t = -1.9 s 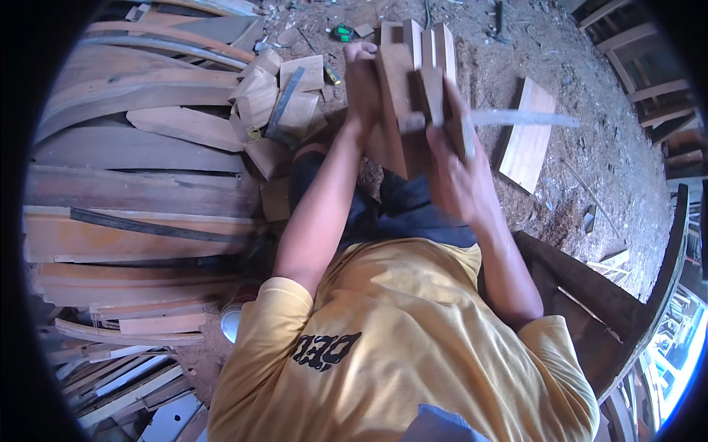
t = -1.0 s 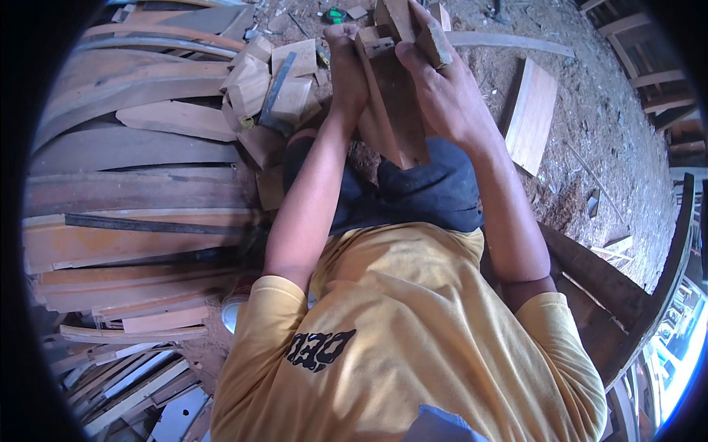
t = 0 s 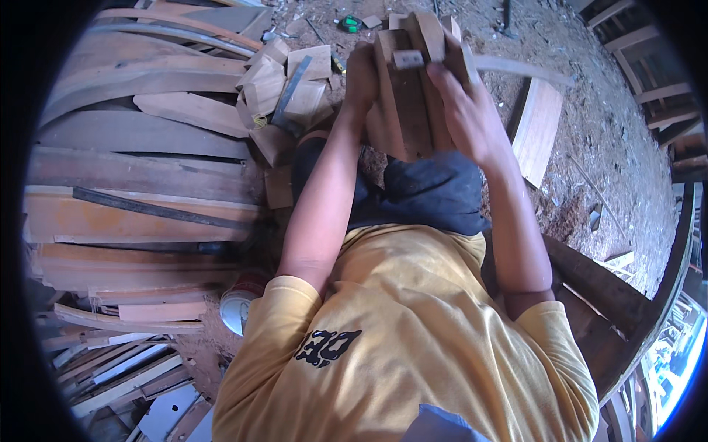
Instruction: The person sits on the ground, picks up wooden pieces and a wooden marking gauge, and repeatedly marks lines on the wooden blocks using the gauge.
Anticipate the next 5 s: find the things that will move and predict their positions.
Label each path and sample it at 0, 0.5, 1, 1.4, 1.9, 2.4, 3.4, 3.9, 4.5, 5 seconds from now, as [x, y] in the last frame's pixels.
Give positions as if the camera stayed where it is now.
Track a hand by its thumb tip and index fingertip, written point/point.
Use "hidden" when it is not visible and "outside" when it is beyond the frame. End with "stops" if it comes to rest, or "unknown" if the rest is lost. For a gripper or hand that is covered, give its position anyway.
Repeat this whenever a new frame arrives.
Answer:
wooden marking gauge: [438, 53] [423, 29] [454, 111] [451, 155] [484, 158] [584, 237] [562, 211] [526, 174] [492, 149] [460, 113]
wide wooden plank: [400, 97] [404, 102] [404, 81] [381, 76] [387, 74] [558, 60] [535, 103] stops
wooden plank with knotted end: [398, 26] [398, 26] [398, 26] [398, 26] [398, 26] [404, 41] [411, 57] [379, 70] [409, 95] [400, 96]
left hand: [372, 47]/[389, 50] [373, 48]/[382, 53] [372, 36]/[376, 41] [343, 35]/[360, 37] [356, 3]/[389, 19] [603, 122]/[588, 112] [413, 102]/[391, 92] [377, 34]/[385, 55] [408, 82]/[406, 66] [385, 46]/[397, 70]
right hand: [436, 84]/[427, 63] [419, 43]/[424, 39] [449, 135]/[455, 94] [450, 179]/[462, 134] [487, 172]/[494, 142] [576, 256]/[595, 232] [568, 226]/[573, 209] [540, 181]/[545, 157] [502, 154]/[503, 124] [462, 134]/[474, 92]

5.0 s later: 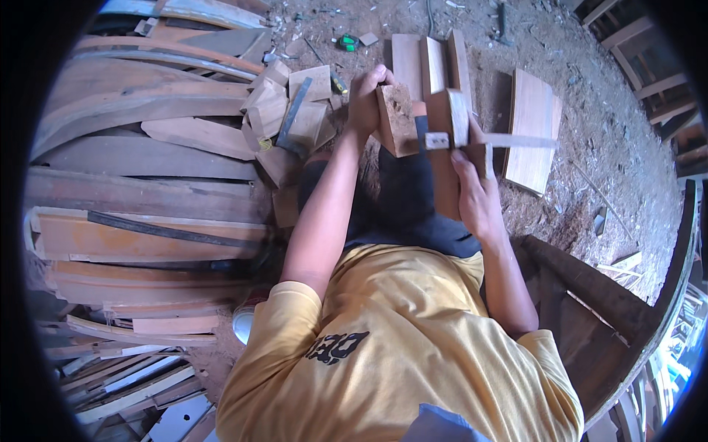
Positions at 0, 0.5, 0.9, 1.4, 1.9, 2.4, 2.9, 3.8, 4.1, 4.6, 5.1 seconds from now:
wooden marking gauge: [454, 135] [420, 82] [418, 85] [437, 102] [410, 63] [413, 163] [496, 154] [441, 127] [418, 111] [426, 88] [438, 80]
wooden plank with knotted end: [397, 119] [400, 111] [396, 108] [389, 96] [394, 105] [375, 92] [381, 134] [394, 133] [392, 136] [407, 127] [412, 121]
left hand: [380, 70]/[394, 92] [377, 70]/[393, 80] [379, 68]/[394, 76] [377, 67]/[392, 72] [376, 69]/[392, 75] [365, 68]/[377, 70] [362, 87]/[377, 99] [396, 177]/[376, 90] [406, 178]/[375, 91] [382, 93]/[395, 87] [383, 73]/[401, 90]
right hand: [456, 156]/[466, 113] [415, 96]/[428, 58] [417, 107]/[429, 68] [433, 120]/[446, 80] [402, 84]/[410, 43] [421, 176]/[431, 135] [495, 155]/[511, 123] [442, 146]/[453, 101] [414, 134]/[429, 87] [421, 108]/[436, 66] [429, 97]/[445, 61]

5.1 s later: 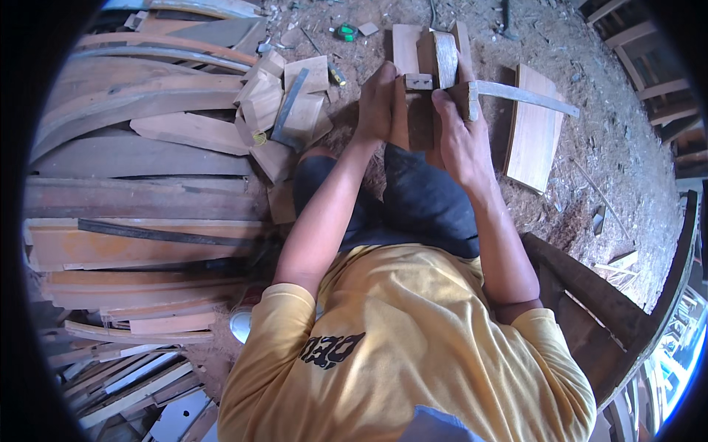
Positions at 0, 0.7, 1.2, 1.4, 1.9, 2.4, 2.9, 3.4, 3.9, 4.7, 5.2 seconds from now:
wooden marking gauge: [445, 75] [438, 145] [435, 81] [430, 77] [445, 140] [440, 90] [427, 76] [426, 137] [476, 159] [559, 220] [550, 243]
wooden plank with knotted end: [413, 115] [398, 117] [404, 118] [403, 118] [403, 119] [404, 118] [398, 116] [388, 113] [375, 75] [546, 123] [548, 130]
brown wooden plank: [464, 51] [464, 51] [464, 51] [464, 51] [464, 51] [464, 51] [464, 51] [464, 51] [464, 51] [464, 51] [471, 72]
left hand: [384, 65]/[403, 83] [395, 81]/[394, 83] [380, 74]/[399, 86] [380, 74]/[398, 86] [381, 75]/[395, 84] [380, 72]/[399, 84] [378, 71]/[397, 83] [384, 75]/[389, 84] [363, 48]/[370, 49] [574, 87]/[573, 76] [465, 137]/[474, 123]
right hand: [436, 94]/[453, 56] [427, 170]/[448, 121] [433, 100]/[447, 59] [430, 94]/[444, 53] [436, 161]/[452, 118] [440, 114]/[455, 70] [421, 93]/[440, 48] [415, 162]/[442, 106] [470, 175]/[492, 135] [553, 237]/[579, 209] [550, 253]/[570, 233]

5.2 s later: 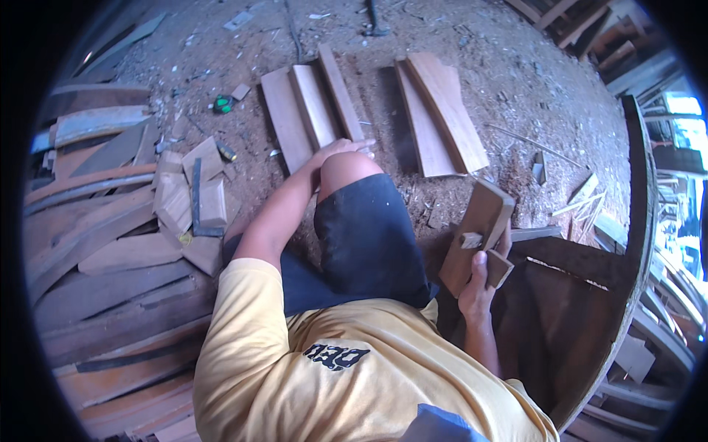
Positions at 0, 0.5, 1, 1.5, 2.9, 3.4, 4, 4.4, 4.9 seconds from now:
wooden marking gauge: [479, 238] [450, 229] [345, 204] [266, 190] [294, 193] [246, 164] [273, 185] [293, 263] [346, 220]
brown wooden plank: [342, 97] [270, 94] [234, 243] [253, 206] [260, 186] [274, 184] [284, 212] [254, 160] [246, 167]
left hand: [370, 157]/[375, 139] [252, 81]/[261, 80] [231, 188]/[243, 178] [220, 166]/[254, 166] [225, 162]/[252, 156] [240, 157]/[259, 146] [248, 174]/[271, 174] [240, 143]/[239, 140] [225, 148]/[241, 149]
right hand: [480, 251]/[500, 216] [449, 247]/[470, 201] [342, 218]/[349, 160] [274, 215]/[264, 157] [302, 221]/[296, 166] [253, 187]/[247, 130] [282, 217]/[276, 161] [305, 286]/[285, 242] [348, 242]/[351, 187]

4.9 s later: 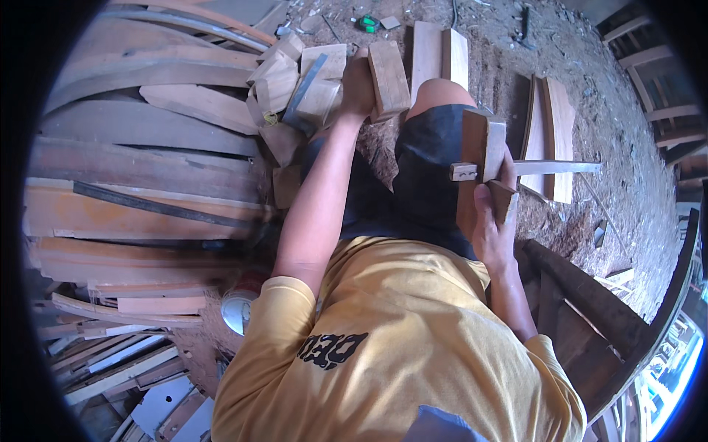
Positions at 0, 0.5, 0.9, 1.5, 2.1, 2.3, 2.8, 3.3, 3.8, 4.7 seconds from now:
wooden marking gauge: [482, 168] [569, 230] [569, 248] [565, 249] [553, 199] [554, 195] [519, 160] [446, 91] [441, 74] [454, 95]
brown wooden plank: [387, 80] [524, 81] [511, 123] stops
pale wooden plank: [455, 60] [455, 60] [455, 60] [485, 73] [352, 37] [391, 70] [445, 84] [430, 109] [428, 110] [424, 112]
left hand: [376, 53]/[385, 64] [567, 81]/[559, 80] [499, 69]/[484, 60] [466, 99]/[446, 90] [389, 80]/[373, 72] [386, 113]/[373, 105] [395, 38]/[414, 41] [400, 71]/[411, 87] stops
right hand: [477, 187]/[498, 145] [556, 246]/[588, 223] [562, 258]/[585, 244] [561, 264]/[582, 247] [559, 221]/[575, 197] [556, 215]/[572, 188] [517, 174]/[534, 144] [444, 116]/[460, 74] [440, 98]/[456, 54] [454, 121]/[470, 78]

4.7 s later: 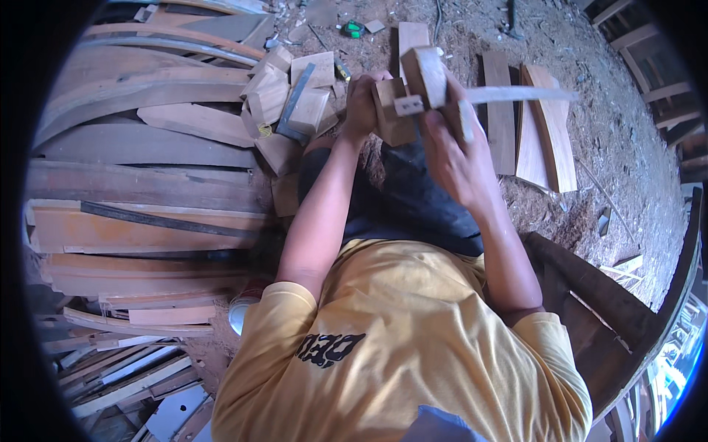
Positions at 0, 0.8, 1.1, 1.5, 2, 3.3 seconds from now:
wooden marking gauge: [431, 92] [422, 105] [430, 137] [434, 99] [414, 70] [427, 159]
pale wooden plank: [394, 113] [393, 111] [398, 118] [393, 114] [397, 108] [389, 88]
left hand: [378, 73]/[393, 90] [378, 76]/[392, 86] [399, 90]/[391, 87] [387, 80]/[394, 85] [386, 77]/[389, 73] [386, 68]/[386, 67]
right hand: [433, 118]/[446, 73] [419, 129]/[434, 83] [422, 163]/[440, 115] [431, 124]/[445, 83] [412, 96]/[425, 51] [424, 178]/[437, 140]

